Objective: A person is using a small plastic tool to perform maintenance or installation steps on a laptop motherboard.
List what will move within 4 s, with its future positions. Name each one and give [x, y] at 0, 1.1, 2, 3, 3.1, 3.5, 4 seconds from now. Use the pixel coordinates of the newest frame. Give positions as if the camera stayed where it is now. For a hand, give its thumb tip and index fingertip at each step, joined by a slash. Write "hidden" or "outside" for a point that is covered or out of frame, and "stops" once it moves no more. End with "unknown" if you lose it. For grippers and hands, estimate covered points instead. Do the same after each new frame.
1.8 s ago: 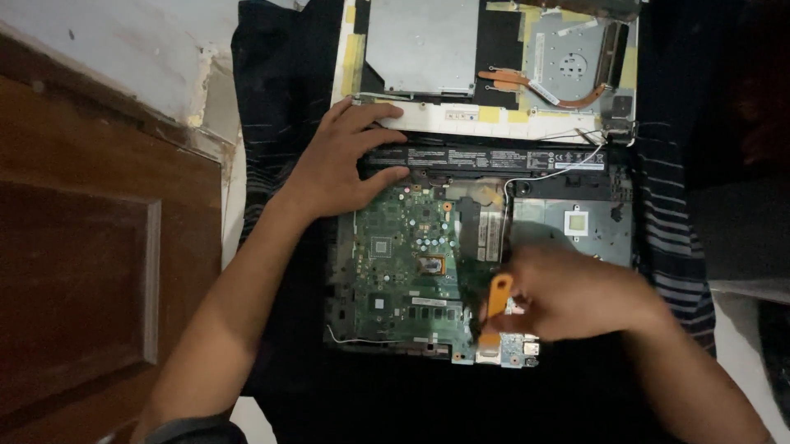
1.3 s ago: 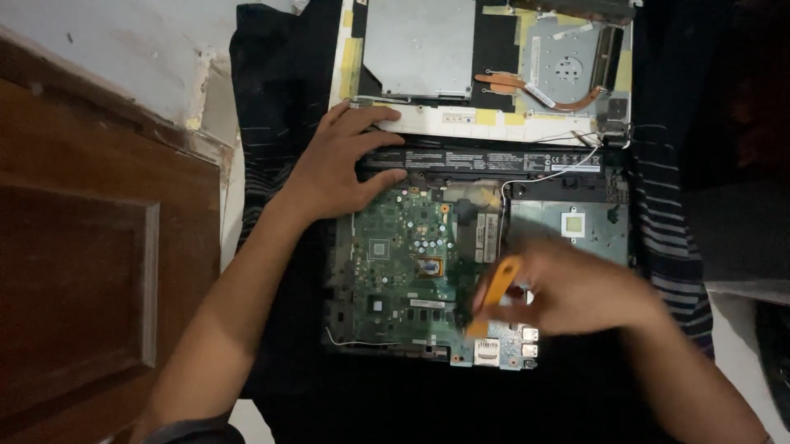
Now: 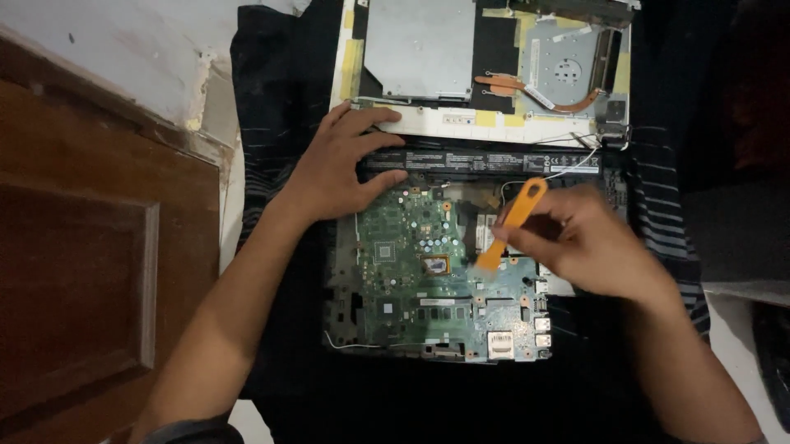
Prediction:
small orange plastic brush: [511, 227] [518, 213] [494, 270] [496, 253] [492, 268] [478, 299] [479, 293]
right hand: [502, 241]/[494, 240] [501, 232]/[494, 224] [479, 302]/[476, 302] [482, 278]/[471, 274] [478, 303]/[468, 298] [470, 325]/[465, 321] [469, 318]/[460, 318]

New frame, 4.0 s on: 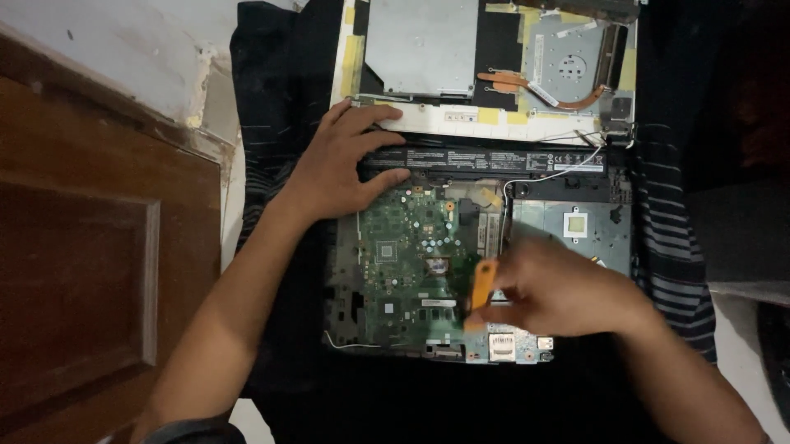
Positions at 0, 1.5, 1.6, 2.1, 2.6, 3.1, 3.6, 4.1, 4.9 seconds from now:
small orange plastic brush: [480, 294] [501, 225] [491, 248] [484, 270] [495, 246] [491, 240] [481, 264] [491, 244] [465, 251]
right hand: [471, 318]/[461, 318] [486, 251]/[477, 243] [478, 270]/[463, 267] [467, 294]/[464, 294] [476, 267]/[467, 266] [475, 259]/[472, 261] [465, 284]/[467, 281] [475, 259]/[470, 258] [451, 266]/[442, 264]

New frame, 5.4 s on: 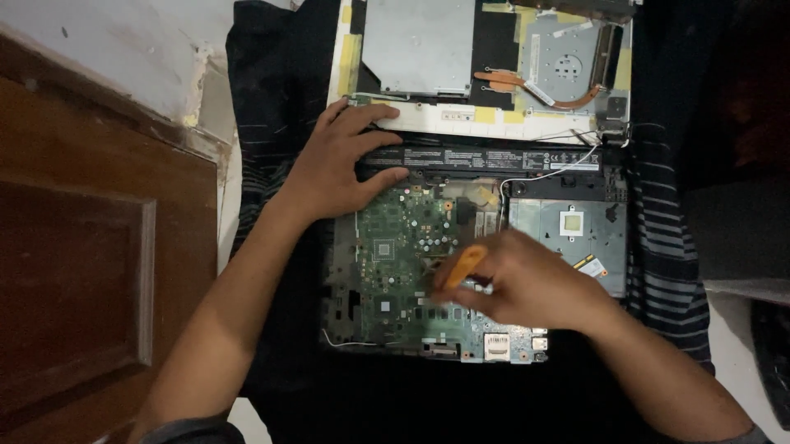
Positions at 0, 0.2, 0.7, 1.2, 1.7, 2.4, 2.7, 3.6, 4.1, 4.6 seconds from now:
small orange plastic brush: [457, 274] [460, 273] [453, 279] [465, 255] [470, 247] [475, 231] [478, 227] [487, 192] [484, 179] [471, 187]
right hand: [443, 296]/[431, 298] [445, 291]/[435, 289] [440, 297]/[438, 304] [447, 275]/[438, 270] [448, 259]/[442, 257] [451, 243]/[447, 240] [451, 243]/[440, 246] [458, 211]/[454, 209] [451, 201]/[448, 199] [440, 208]/[435, 209]

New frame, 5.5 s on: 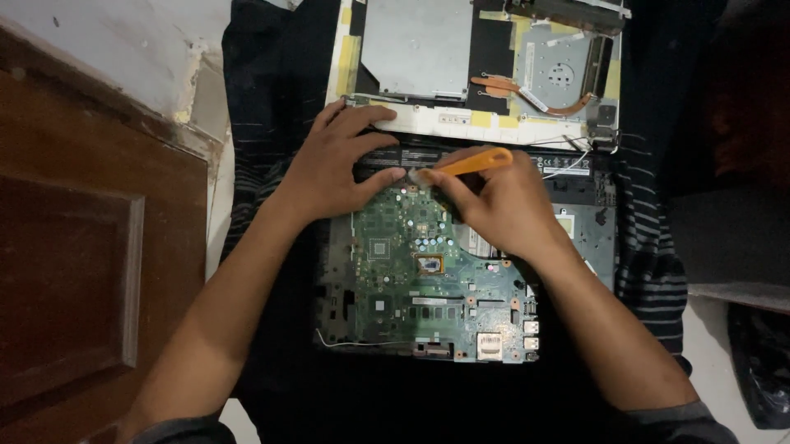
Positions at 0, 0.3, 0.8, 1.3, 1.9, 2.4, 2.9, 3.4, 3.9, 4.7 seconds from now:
small orange plastic brush: [463, 166] [457, 180] [430, 219] [443, 212] [453, 228] [474, 219] [475, 226] [469, 231] [457, 242] [455, 246]
right hand: [433, 178]/[430, 174] [421, 202]/[417, 200] [409, 226]/[397, 226] [421, 227]/[407, 228] [435, 240]/[428, 244] [447, 232]/[440, 231] [451, 243]/[443, 243] [448, 249]/[438, 250] [439, 250]/[430, 255] [435, 260]/[428, 262]

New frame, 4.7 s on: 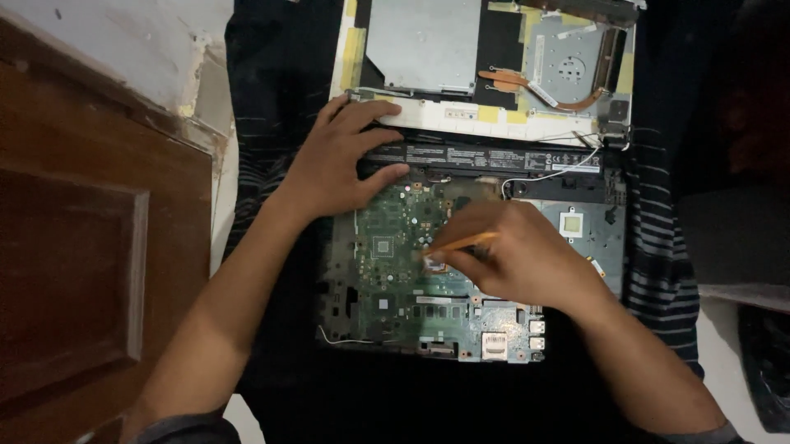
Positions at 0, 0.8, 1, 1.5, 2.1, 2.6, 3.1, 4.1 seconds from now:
small orange plastic brush: [459, 244] [481, 226] [494, 209] [496, 191] [508, 176] [504, 157] [521, 190] [486, 216]
right hand: [439, 259]/[432, 260] [462, 250]/[460, 246] [469, 232]/[467, 228] [470, 212]/[470, 208] [479, 196]/[483, 196] [467, 168]/[471, 170] [497, 214]/[497, 216] [466, 241]/[463, 236]

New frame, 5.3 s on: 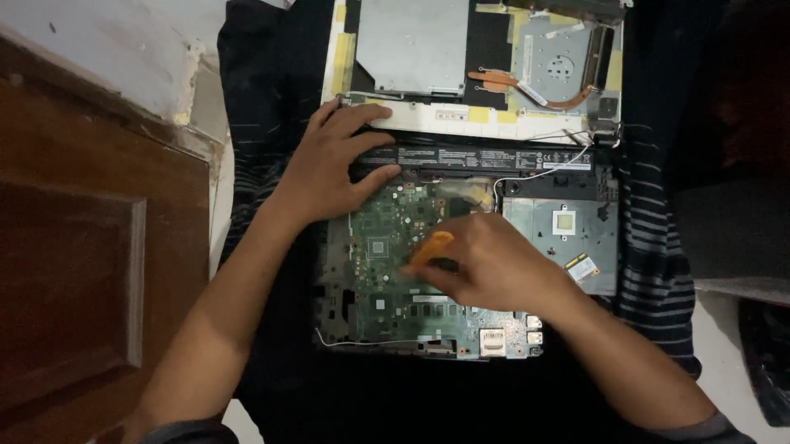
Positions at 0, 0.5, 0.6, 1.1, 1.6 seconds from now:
small orange plastic brush: [426, 253] [422, 231] [421, 229] [458, 183] [481, 181]
right hand: [414, 274]/[411, 273] [407, 243]/[407, 243] [407, 244]/[404, 246] [429, 198]/[446, 211] [455, 204]/[463, 213]

